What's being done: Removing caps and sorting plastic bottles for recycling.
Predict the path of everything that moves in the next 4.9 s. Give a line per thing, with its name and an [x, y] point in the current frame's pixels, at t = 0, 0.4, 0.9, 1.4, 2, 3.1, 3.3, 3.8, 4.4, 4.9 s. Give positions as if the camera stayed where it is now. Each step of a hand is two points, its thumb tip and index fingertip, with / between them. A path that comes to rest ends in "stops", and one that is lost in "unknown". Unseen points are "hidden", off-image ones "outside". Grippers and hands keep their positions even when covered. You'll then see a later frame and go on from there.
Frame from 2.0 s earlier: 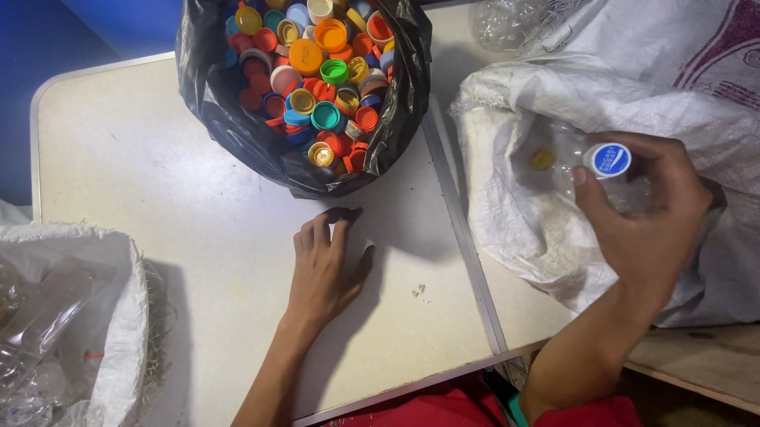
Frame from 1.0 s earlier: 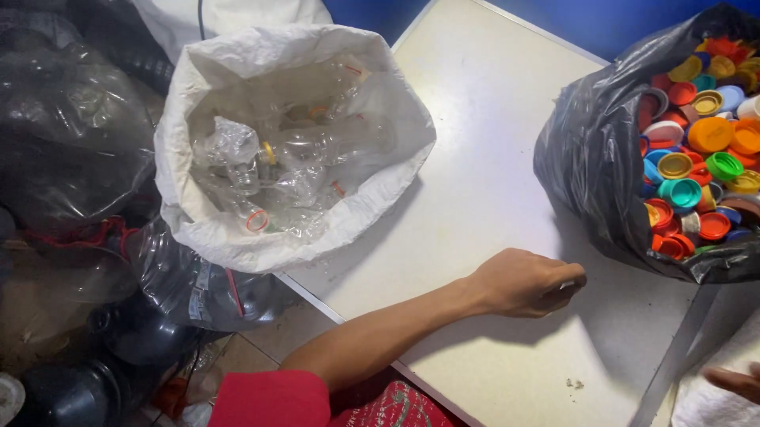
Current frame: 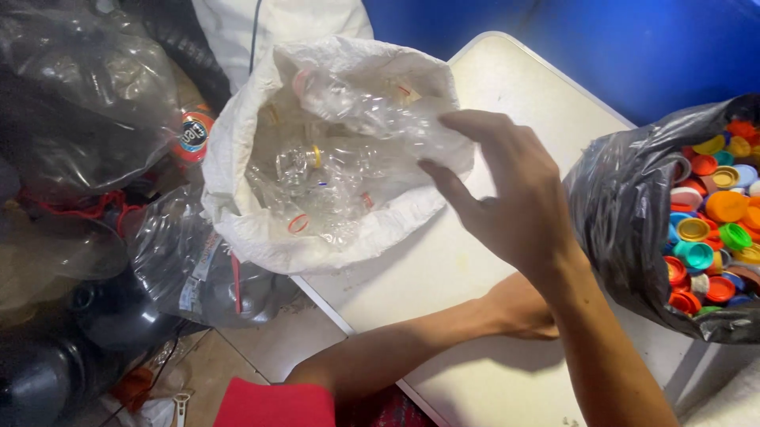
crumpled clear bottle with red neck ring: [382, 119] [571, 272] [556, 281] [584, 320] [581, 312] [598, 334] [612, 355] [608, 350] [605, 353] [606, 346]
red-orange bottle cap: hidden hidden hidden hidden hidden hidden hidden [759, 305] outside [671, 352]
left hand: [582, 317]/[576, 308] [537, 233]/[566, 208] [559, 219]/[578, 226] [624, 289]/[623, 294] [641, 285]/[638, 276] [636, 323]/[627, 321] [644, 356]/[638, 349] [641, 355]/[633, 348] [636, 358]/[624, 353] [640, 378]/[641, 356]
right hand: [426, 173]/[448, 127] [565, 312]/[608, 305] [576, 333]/[540, 338] [571, 336]/[544, 330] [560, 338]/[537, 342] [683, 376]/[681, 366] outside [756, 316]/outside outside [669, 365]/[704, 370]

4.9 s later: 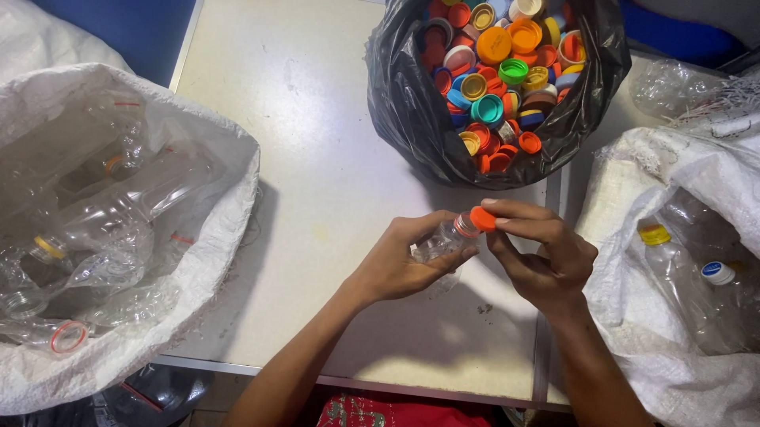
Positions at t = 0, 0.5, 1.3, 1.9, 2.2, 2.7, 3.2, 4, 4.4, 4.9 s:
crumpled clear bottle with red neck ring: [437, 247] [437, 256] [446, 264] [467, 259] [623, 251] [759, 251] [694, 241] [682, 197] [683, 214] hidden
red-orange bottle cap: [482, 218] [475, 243] [480, 254] [513, 248] [723, 285] outside [708, 267] [671, 229] [687, 206] hidden
white woven sack with purple print: [677, 261] [677, 261] [677, 261] [677, 261] [677, 261] [677, 261] [677, 261] outside outside [644, 252]
left hand: [472, 258]/[473, 232] [463, 273]/[465, 255] [443, 285]/[453, 262] [478, 285]/[480, 226] [485, 269]/[480, 205] [478, 265]/[481, 220] [478, 272]/[487, 234] [647, 139]/[612, 111] [611, 200]/[624, 171] [515, 238]/[524, 208]
right hand: [489, 229]/[506, 220] [488, 260]/[487, 233] [475, 267]/[477, 254] [502, 260]/[499, 238] [683, 274]/[711, 262] outside [678, 258]/[706, 264] [658, 214]/[680, 230] [668, 213]/[693, 207] [717, 227]/[710, 216]

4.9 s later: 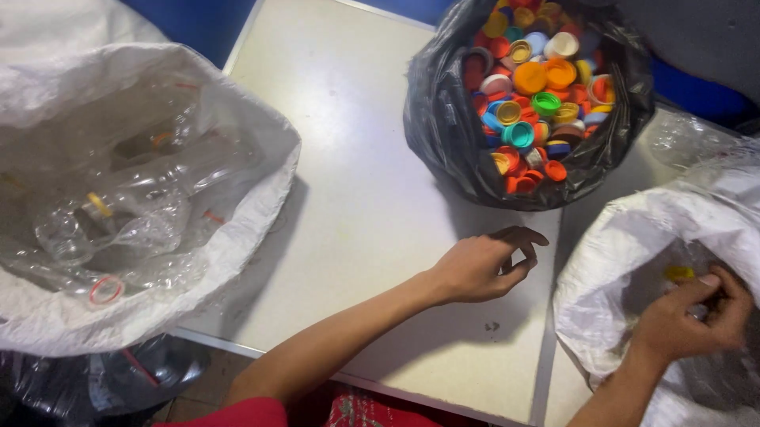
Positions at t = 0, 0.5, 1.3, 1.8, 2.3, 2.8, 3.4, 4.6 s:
clear bottle with yellow neck ring: [172, 180] [172, 180] [253, 111] [442, 234] [422, 236] [436, 247] [434, 249] [445, 245]
left hand: [530, 268]/[541, 241] [490, 238]/[494, 223] [483, 248]/[482, 233] [414, 200]/[468, 180] [455, 205]/[450, 211] [489, 257]/[482, 239] [488, 273]/[496, 209] [486, 258]/[477, 239]
right hand: [708, 284]/[702, 273] [474, 246]/[457, 215] [239, 174]/[234, 150] [461, 255]/[433, 223] [404, 285]/[411, 253] [420, 256]/[447, 232] [417, 263]/[449, 219] [551, 161]/[584, 134]

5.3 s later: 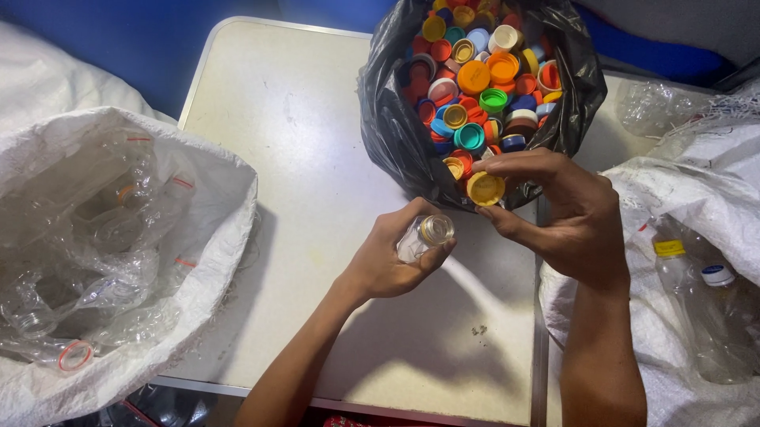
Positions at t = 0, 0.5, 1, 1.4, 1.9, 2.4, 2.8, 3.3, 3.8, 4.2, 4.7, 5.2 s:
clear bottle with yellow neck ring: [420, 241] [425, 244] [429, 252] [428, 253] [421, 268] [398, 240] [389, 235] [395, 238] [390, 232] [395, 233] [395, 232] [404, 234]
yellow bottle cap: [486, 187] [485, 222] [464, 243] [464, 249] [453, 270] [458, 234] [457, 229] [461, 234] [448, 223] [455, 233] [444, 226] [442, 228]
left hand: [454, 249]/[444, 233] [456, 253]/[446, 234] [456, 264]/[449, 236] [448, 264]/[443, 236] [447, 286]/[444, 265] [435, 248]/[429, 216] [433, 229]/[421, 208] [425, 243]/[420, 208] [423, 240]/[417, 202] [423, 245]/[420, 205] [421, 235]/[416, 205] [433, 244]/[424, 213]
right hand: [485, 218]/[496, 165] [481, 246]/[461, 199] [475, 268]/[458, 226] [473, 272]/[449, 230] [463, 297]/[434, 248] [454, 262]/[459, 226] [445, 234]/[482, 234] [454, 261]/[449, 221] [433, 240]/[451, 220] [443, 259]/[438, 217] [415, 241]/[439, 214] [432, 251]/[437, 218]

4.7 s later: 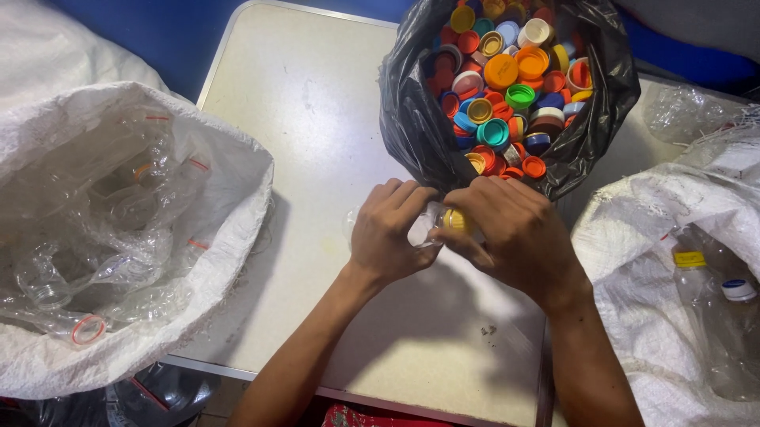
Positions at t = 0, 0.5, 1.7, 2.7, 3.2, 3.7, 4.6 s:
clear bottle with yellow neck ring: [406, 224] [414, 227] [730, 261] outside [680, 313] stops
yellow bottle cap: [458, 221] [456, 223] outside outside [699, 373] stops
left hand: [435, 229]/[432, 197] [446, 239]/[440, 206] [471, 253]/[466, 194] [465, 256]/[468, 226] [459, 261]/[459, 236] [447, 249]/[444, 231] [462, 233]/[449, 228]
right hand: [431, 235]/[457, 208] [449, 246]/[456, 211] outside outside outside [537, 278]/[532, 215] [73, 377]/[11, 367]

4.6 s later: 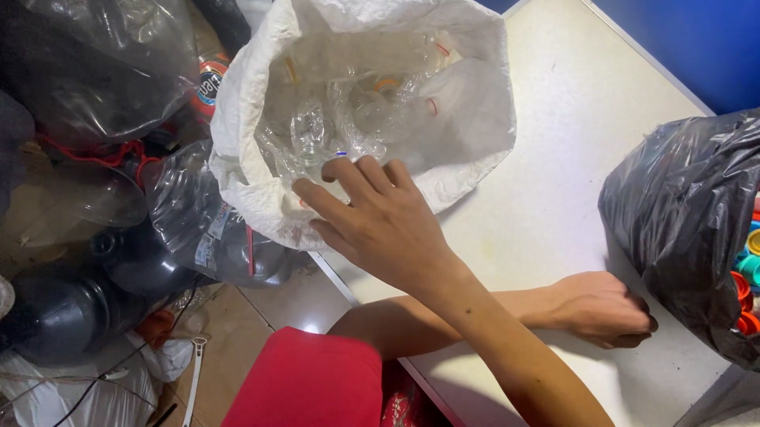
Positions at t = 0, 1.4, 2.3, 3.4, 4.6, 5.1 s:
crushed clear bottle with red neck ring: [283, 172] [739, 377] [743, 403] outside [652, 373] [634, 350]
left hand: [626, 331]/[611, 316] [622, 394]/[633, 366] [626, 406]/[617, 392] [637, 326]/[658, 297] [628, 385]/[595, 369] [595, 371]/[605, 330]
right hand: [320, 221]/[304, 186] [700, 377]/[708, 347] [739, 384]/[675, 373] [733, 366]/[757, 366] [585, 393]/[579, 375] [588, 392]/[589, 338]

